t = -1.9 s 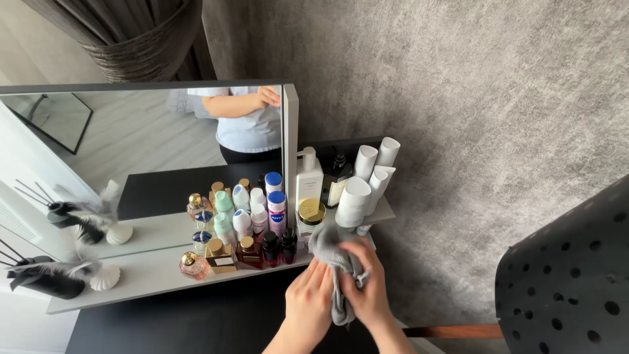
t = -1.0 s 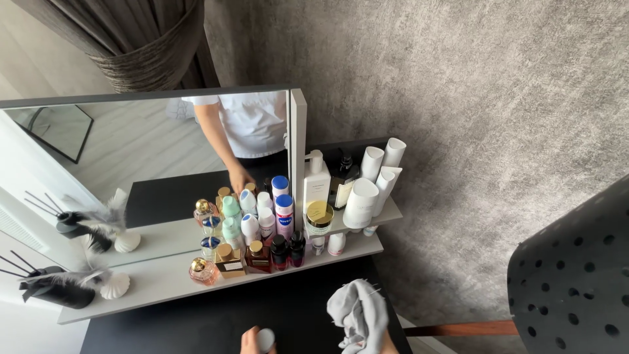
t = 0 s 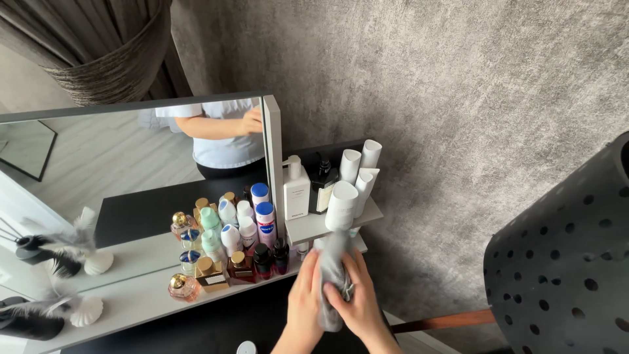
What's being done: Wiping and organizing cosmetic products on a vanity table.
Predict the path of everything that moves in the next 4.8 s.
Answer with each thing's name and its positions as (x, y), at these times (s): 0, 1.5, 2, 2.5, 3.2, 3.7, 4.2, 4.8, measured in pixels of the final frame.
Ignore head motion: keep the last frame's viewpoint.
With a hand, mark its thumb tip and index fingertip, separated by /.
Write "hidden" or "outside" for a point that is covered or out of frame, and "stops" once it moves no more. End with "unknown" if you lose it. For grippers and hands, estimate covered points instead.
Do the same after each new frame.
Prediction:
grey cleaning cloth: (334, 275) hidden hidden (406, 291) (396, 277) (386, 333) (433, 328) (393, 255)
white rounded-triangle cream jar: (343, 197) (343, 197) (347, 192) (356, 220) (388, 293) (351, 322) (346, 329) (346, 329)
white rounded-triangle cream jar: (339, 218) (339, 218) (339, 218) (339, 218) (339, 218) (339, 218) (339, 218) (362, 240)
left hand: (326, 284)/(317, 252) (295, 340)/(288, 321) (361, 213)/(326, 190) (359, 234)/(339, 209) (384, 314)/(374, 274) (357, 337)/(337, 300) (364, 279)/(331, 257) (356, 254)/(344, 224)

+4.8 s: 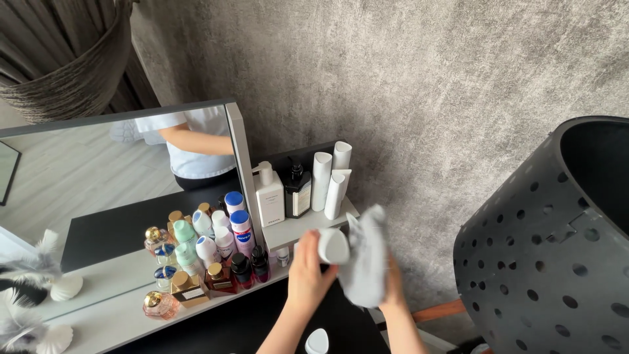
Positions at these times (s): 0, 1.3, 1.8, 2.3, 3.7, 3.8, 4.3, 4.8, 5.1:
grey cleaning cloth: (366, 258) (378, 325) hidden hidden (368, 282) (369, 279) (388, 281) (398, 256) (356, 281)
white rounded-triangle cream jar: (333, 246) (296, 307) stops
small slim white bottle: (334, 196) (334, 196) (334, 196) (341, 186) (267, 311) stops
white squeeze tube: (345, 179) (345, 179) (345, 179) (345, 179) (345, 179) (345, 179) (357, 204) (372, 234) (354, 248)
left hand: (329, 260)/(314, 231) (302, 319)/(285, 300) (355, 199)/(331, 184) (344, 199)/(330, 190) (275, 318)/(264, 300) (277, 314)/(259, 296) (348, 179)/(352, 163) (360, 224)/(366, 223) (352, 245)/(356, 240)
right hand: (351, 267)/(348, 248) (365, 308)/(367, 316) unknown

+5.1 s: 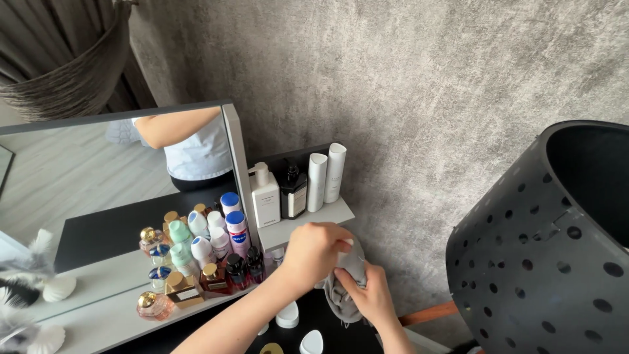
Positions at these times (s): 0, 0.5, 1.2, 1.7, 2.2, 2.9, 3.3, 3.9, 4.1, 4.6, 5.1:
grey cleaning cloth: (347, 280) (366, 299) (366, 313) (360, 308) (364, 286) (359, 288) (378, 333) (355, 299) (348, 303) (309, 303) (307, 299)
white squeeze tube: (345, 248) (317, 275) (310, 300) stops
black pump bottle: (293, 193) (293, 193) (293, 193) (297, 191) (310, 209) (334, 305) (342, 334) (323, 305) (323, 333) (275, 327) outside
left hand: (342, 244)/(347, 240) (307, 266)/(314, 265) (319, 286)/(315, 266) (291, 174)/(289, 157) (309, 201)/(307, 192) (338, 282)/(342, 268) (332, 298)/(346, 285) outside/(309, 275) outside/(313, 297) (296, 352)/(258, 301) outside
right hand: (338, 271)/(342, 266) (375, 286)/(373, 290) (387, 322)/(395, 311) (373, 302)/(387, 279) (323, 259)/(352, 205) (357, 291)/(343, 253) (365, 307)/(332, 281) (349, 305)/(334, 275) (335, 308)/(320, 288) (310, 352)/(305, 332) unknown

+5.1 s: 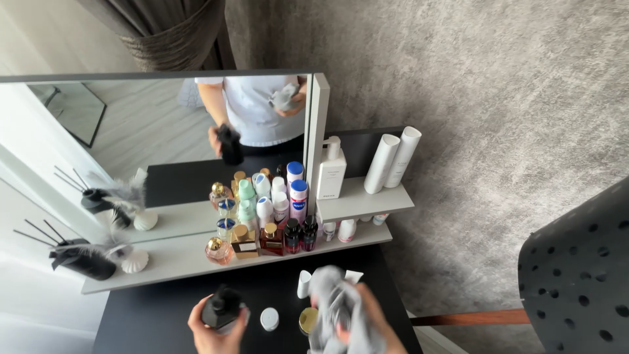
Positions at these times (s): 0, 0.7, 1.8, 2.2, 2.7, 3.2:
grey cleaning cloth: (351, 279) (354, 270) (370, 254) (304, 272) outside outside
black pump bottle: (222, 311) (230, 332) stops
white pump bottle: (331, 173) (331, 173) (340, 243) (274, 264) (256, 335) outside
left hand: (246, 312)/(204, 303) (324, 225)/(303, 201) (340, 266)/(323, 224) (290, 279)/(277, 252) (270, 352)/(236, 316) outside/(235, 352)

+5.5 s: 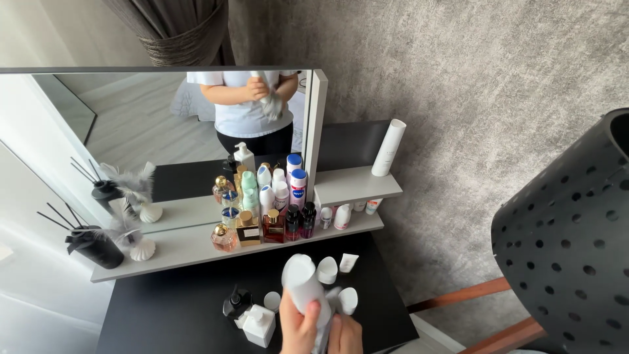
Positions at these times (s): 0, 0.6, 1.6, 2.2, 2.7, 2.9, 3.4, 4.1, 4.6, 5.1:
grey cleaning cloth: (326, 320) (368, 328) hidden (383, 232) (359, 291) (345, 279) (336, 134) (354, 138) (385, 154) (335, 175)
tall white bottle: (303, 285) (297, 322) hidden (310, 304) hidden hidden hidden hidden hidden hidden
tall white bottle: (388, 148) (388, 148) (405, 152) (370, 202) (327, 265) (305, 273) (304, 238) (272, 279) (277, 269) (277, 269)
left hand: (316, 300)/(309, 279) (305, 333)/(297, 306) (407, 165)/(394, 148) (375, 269)/(362, 240) (336, 273)/(325, 253) (310, 267)/(299, 250) (322, 243)/(297, 225) (284, 284)/(266, 270) (287, 263)/(266, 247) (306, 246)/(296, 236)
right hand: (332, 339)/(324, 333) (385, 305)/(372, 313) unknown

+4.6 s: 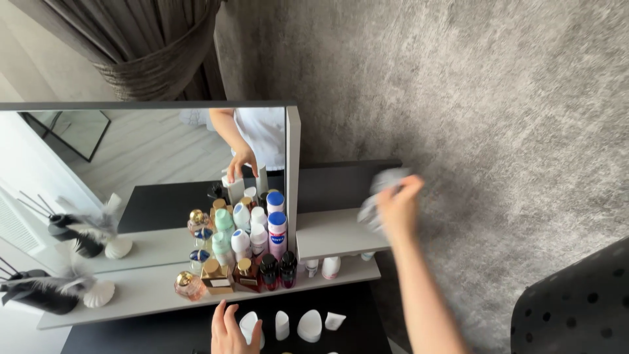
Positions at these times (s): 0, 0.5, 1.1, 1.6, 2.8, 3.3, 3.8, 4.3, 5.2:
grey cleaning cloth: (383, 197) (323, 218) (307, 223) (385, 211) (388, 174) (337, 203) (332, 174) (367, 172) (352, 217)
left hand: (260, 323)/(235, 303) (281, 308)/(270, 294) (276, 319)/(269, 314) (263, 326)/(257, 324) (307, 256)/(304, 244) (304, 258)/(303, 246) (259, 281)/(259, 277) (250, 293)/(247, 288) (272, 312)/(269, 310)
right hand: (385, 189)/(399, 182) (329, 232)/(323, 225) (317, 228)/(313, 211) (379, 217)/(380, 214) (376, 179)/(386, 168) (344, 204)/(343, 197) (317, 168)/(322, 153) (366, 163)/(370, 168) (341, 223)/(342, 215)

